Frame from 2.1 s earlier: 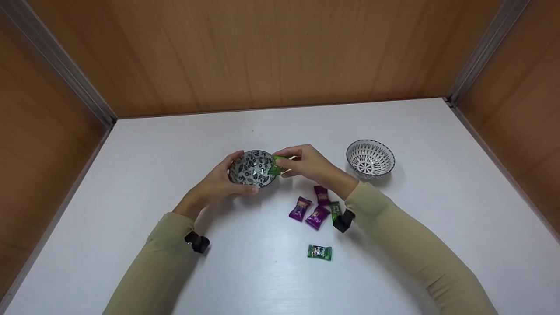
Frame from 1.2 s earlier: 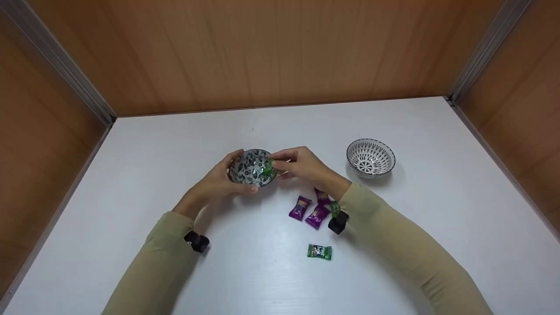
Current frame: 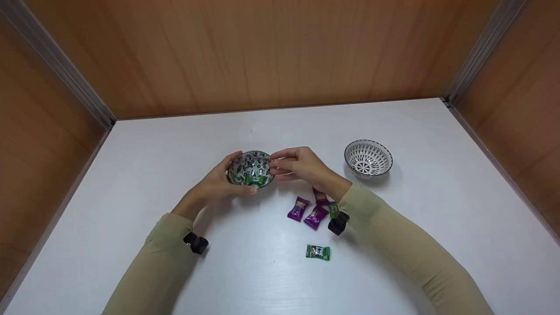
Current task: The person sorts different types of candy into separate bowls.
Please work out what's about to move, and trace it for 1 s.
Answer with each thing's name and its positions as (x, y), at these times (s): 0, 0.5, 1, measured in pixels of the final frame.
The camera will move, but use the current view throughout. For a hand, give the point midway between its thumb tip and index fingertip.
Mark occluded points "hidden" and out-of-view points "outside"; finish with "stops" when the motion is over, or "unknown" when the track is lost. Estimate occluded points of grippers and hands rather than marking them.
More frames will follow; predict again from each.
right hand: (268, 161) (277, 163) (300, 176)

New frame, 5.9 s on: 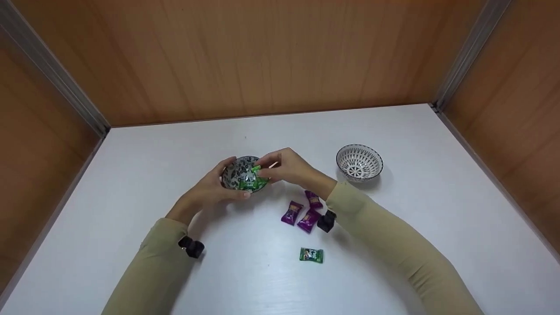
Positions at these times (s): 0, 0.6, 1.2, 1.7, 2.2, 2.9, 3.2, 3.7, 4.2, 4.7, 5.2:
green wrapped candy: (252, 175) (250, 176) (249, 176) (240, 181) stops
right hand: (252, 171) (250, 171) (251, 171) (253, 170) (253, 170) (265, 201) (286, 230) (306, 246) (305, 252) stops

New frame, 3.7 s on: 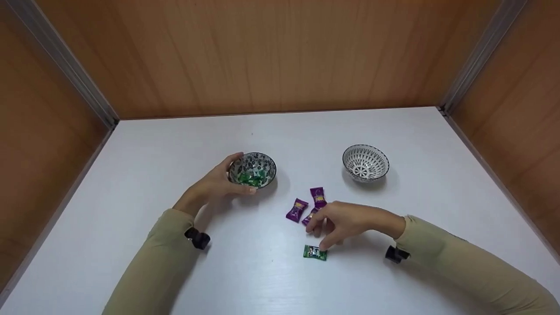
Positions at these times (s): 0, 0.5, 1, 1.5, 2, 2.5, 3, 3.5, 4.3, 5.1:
dark green wrapped candy: (315, 253) (315, 253) (314, 253) (312, 250) (304, 221) (291, 208) (281, 195) (272, 184) (258, 170) (260, 170)
right hand: (310, 243) (309, 249) (310, 254) (310, 251) (300, 223) (287, 208) (276, 195) (266, 179) (260, 167) (263, 168)

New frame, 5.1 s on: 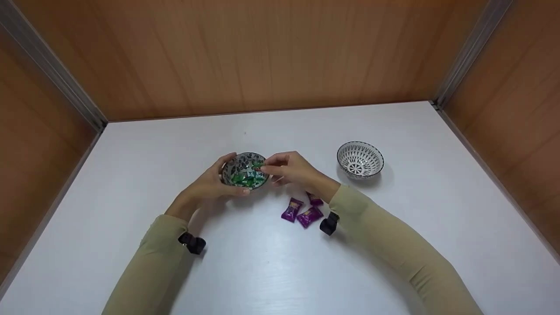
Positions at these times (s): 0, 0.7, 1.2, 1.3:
dark green wrapped candy: (254, 171) (251, 181) stops
right hand: (257, 169) (259, 168) (270, 164) (272, 164)

